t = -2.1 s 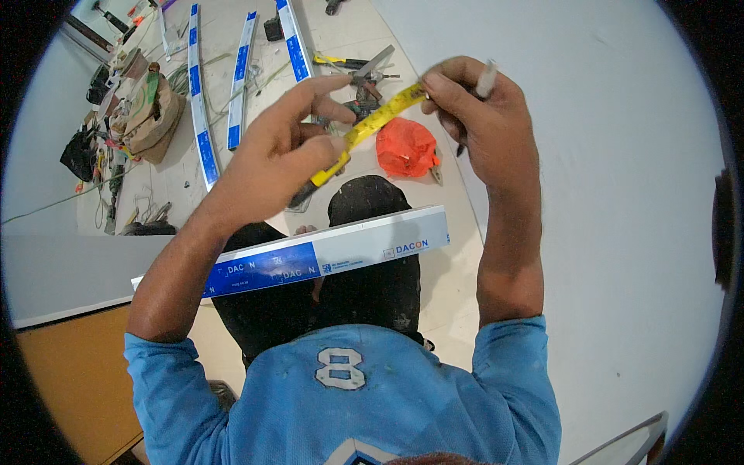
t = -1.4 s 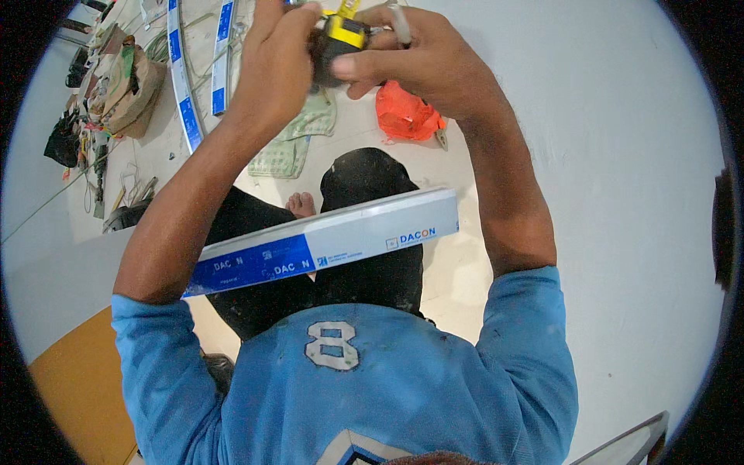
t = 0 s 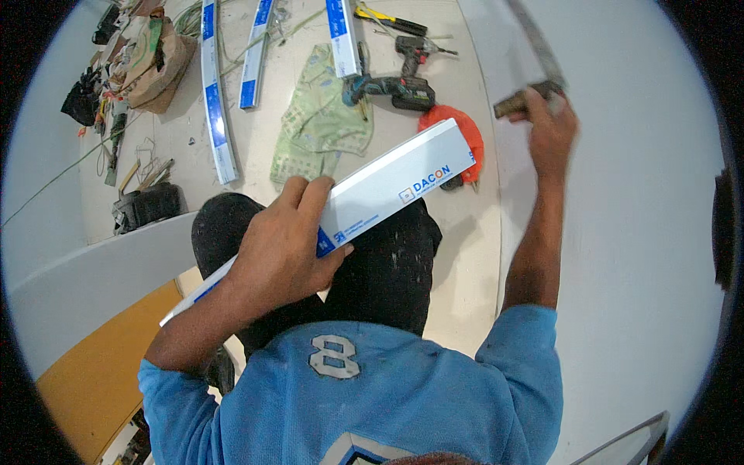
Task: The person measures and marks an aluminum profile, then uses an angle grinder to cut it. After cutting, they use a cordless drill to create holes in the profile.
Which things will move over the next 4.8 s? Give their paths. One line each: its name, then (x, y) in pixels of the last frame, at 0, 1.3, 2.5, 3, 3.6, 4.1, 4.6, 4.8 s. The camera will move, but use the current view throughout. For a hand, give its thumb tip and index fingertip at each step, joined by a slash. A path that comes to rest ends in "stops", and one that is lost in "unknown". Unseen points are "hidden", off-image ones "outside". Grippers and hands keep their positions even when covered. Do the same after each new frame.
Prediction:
short white and blue aluminum profile: (323, 227) (355, 295) (361, 292) stops
black marker with white cap: (555, 105) (435, 301) (472, 324) (457, 307) (456, 302) (465, 306) (466, 334) (469, 335)
steel try square with brown handle: (542, 64) (400, 214) stops
left hand: (336, 251)/(328, 183) (365, 312)/(414, 260) (361, 312)/(415, 271) (361, 311)/(413, 265) stops
right hand: (524, 91)/(522, 89) (407, 299)/(400, 288) (474, 312)/(463, 292) (444, 293)/(448, 277) (441, 289)/(443, 275) (452, 290)/(452, 277) (448, 321)/(450, 314) (450, 315)/(442, 318)

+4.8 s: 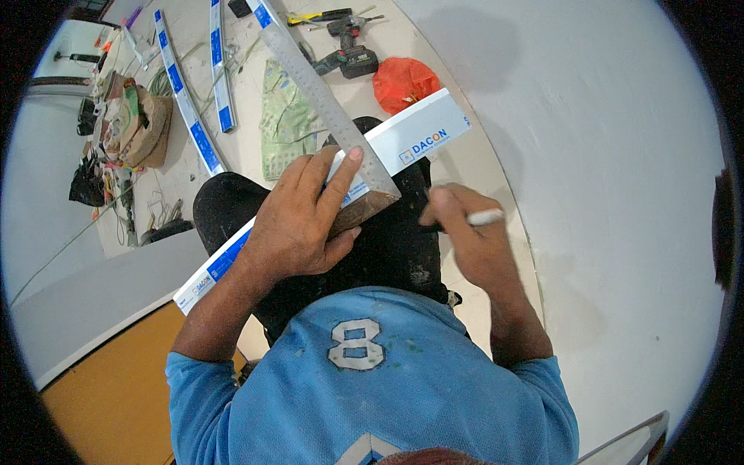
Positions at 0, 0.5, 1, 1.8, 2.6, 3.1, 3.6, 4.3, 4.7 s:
black marker with white cap: (465, 221) (430, 221) (408, 212) (423, 220) (428, 210) (424, 208) (423, 211) (435, 225) (437, 217)
steel try square with brown handle: (334, 114) (332, 115) (308, 108) (308, 107) (310, 104) stops
left hand: (342, 232)/(359, 149) (338, 202)/(316, 129) (332, 219)/(322, 160) (344, 233)/(362, 176) (343, 231)/(364, 175) (343, 231)/(363, 174) (334, 230)/(357, 174) (336, 230)/(359, 173) (336, 230)/(355, 160)
right hand: (428, 199)/(428, 214) (390, 204)/(383, 212) (368, 190)/(356, 203) (375, 202)/(366, 214) (400, 213)/(410, 183) (396, 208)/(404, 183) (386, 200)/(395, 185) (399, 214)/(409, 202) (395, 199)/(399, 210)

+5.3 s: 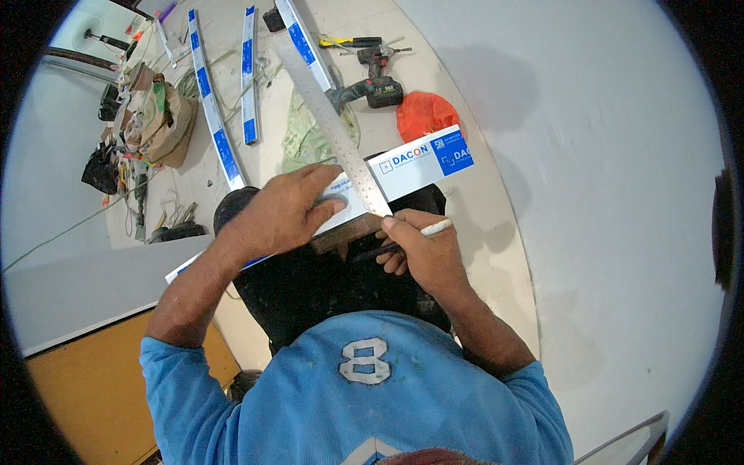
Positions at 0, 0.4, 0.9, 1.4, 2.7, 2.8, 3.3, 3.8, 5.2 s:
black marker with white cap: (405, 241) (407, 250) (464, 244) (461, 199) (468, 182) (467, 182) (458, 184) (448, 192) (463, 241)
steel try square with brown handle: (336, 134) (333, 125) (344, 136) (349, 133) stops
left hand: (341, 218)/(340, 170) (345, 249)/(362, 182) (349, 234)/(381, 195) (363, 230)/(383, 195) (350, 253)/(384, 191) (351, 252)/(385, 191) (345, 253)/(384, 195) (357, 250)/(388, 195) (345, 248)/(383, 189)
right hand: (386, 220)/(379, 237) (389, 229)/(381, 247) (433, 232)/(417, 236) (423, 199)/(427, 184) (433, 180)/(436, 172) (431, 181)/(436, 172) (422, 180)/(426, 170) (411, 183)/(418, 173) (419, 224)/(426, 225)

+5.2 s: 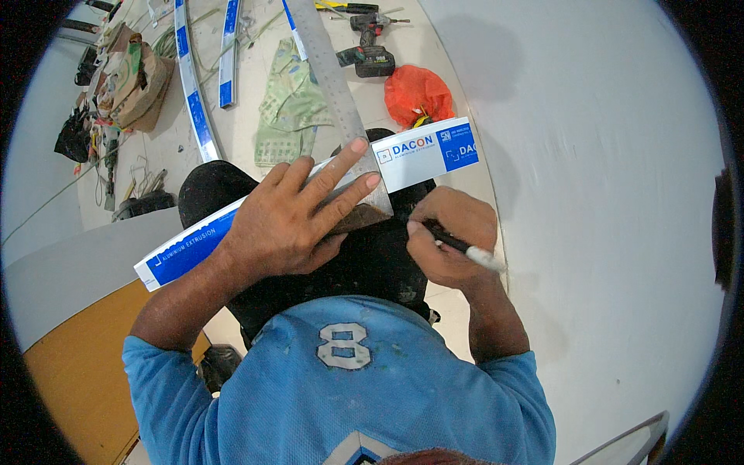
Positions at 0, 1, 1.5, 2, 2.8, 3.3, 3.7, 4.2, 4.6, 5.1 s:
short white and blue aluminum profile: (307, 198) (305, 184) (298, 182) (296, 177) (301, 171) (303, 172) (298, 176) (294, 177) (301, 182) (294, 209)
black marker with white cap: (456, 243) (420, 242) (403, 230) (411, 205) (476, 238) (478, 225) (432, 206) (427, 226) (398, 186) (556, 266)
steel try square with brown handle: (344, 107) (364, 109) (342, 103) (334, 96) (337, 97) (337, 98) (340, 94) (338, 95) (342, 89) (525, 170)
left hand: (325, 235)/(374, 176) (295, 201)/(318, 144) (300, 191)/(313, 147) (298, 221)/(352, 170) (299, 212)/(355, 166) (303, 213)/(357, 166) (308, 216)/(359, 167) (306, 219)/(359, 167) (309, 222)/(361, 173) (328, 220)/(315, 158)
right hand: (410, 219)/(418, 221) (375, 225)/(367, 234) (368, 212)/(362, 225) (364, 185)/(355, 200) (450, 208)/(437, 207) (439, 208)/(444, 190) (403, 187)/(406, 165) (400, 207)/(400, 188) (366, 183)/(374, 202) (532, 251)/(522, 256)

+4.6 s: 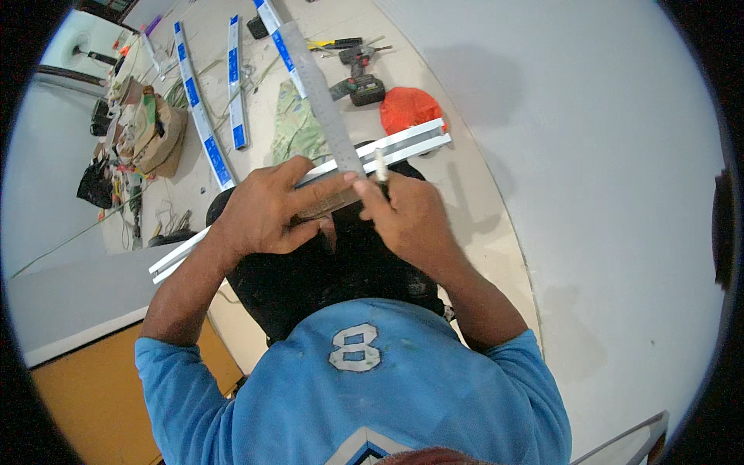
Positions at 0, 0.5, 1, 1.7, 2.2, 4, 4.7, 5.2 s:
short white and blue aluminum profile: (305, 188) (303, 216) (297, 219) (214, 210) (212, 198) (191, 166) (193, 173) (191, 172)
black marker with white cap: (382, 178) (542, 256) (481, 253) (472, 241) (466, 233) stops
steel try square with brown handle: (328, 110) (496, 162) (452, 206) (447, 202) (452, 227) stops
long white and blue aluminum profile: (273, 26) (273, 26) (273, 26) (273, 26) (273, 26) (204, 2) (227, 23) (242, 34)
cordless angle grinder: (257, 27) (257, 27) (257, 27) (257, 27) (257, 27) (257, 27) (257, 27) (269, 8)
left hand: (317, 225)/(351, 173) (333, 222)/(316, 171) (330, 228)/(312, 180) (181, 202)/(224, 200) (209, 231)/(236, 196) (186, 165)/(210, 158) (186, 170)/(213, 169) (183, 174)/(211, 173)
right hand: (357, 181)/(369, 200) (530, 225)/(524, 234) (472, 234)/(472, 239) (467, 238)/(475, 244) (453, 183)/(464, 178) (236, 103)/(256, 93) (274, 67)/(274, 94) (268, 37)/(273, 17)

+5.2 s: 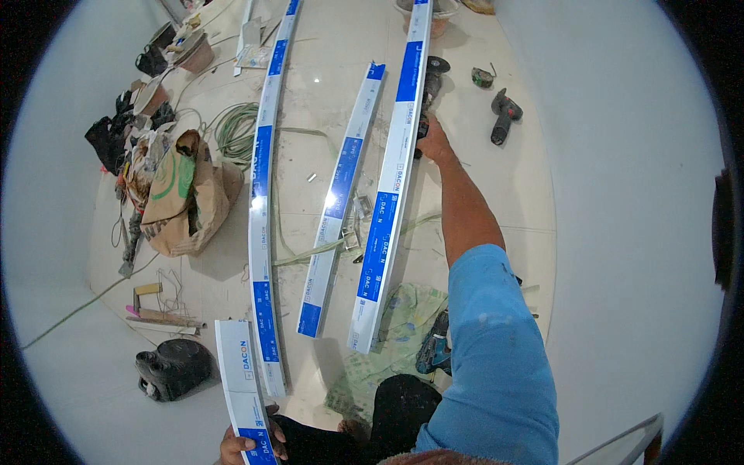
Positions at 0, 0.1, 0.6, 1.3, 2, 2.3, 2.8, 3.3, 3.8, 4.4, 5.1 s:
short white and blue aluminum profile: (248, 413) (246, 414) (263, 401) (257, 441) outside outside outside outside outside outside outside
cordless angle grinder: (428, 105) (416, 111) (472, 177) (551, 366) outside hidden hidden hidden outside outside outside
left hand: (249, 443)/(273, 407) (252, 445)/(274, 409) (260, 433)/(285, 401) outside/(278, 433) outside outside outside outside outside outside outside
right hand: (399, 146)/(420, 114) (397, 155)/(412, 125) (445, 181)/(449, 186) (524, 342)/(528, 323) outside outside outside outside outside stops

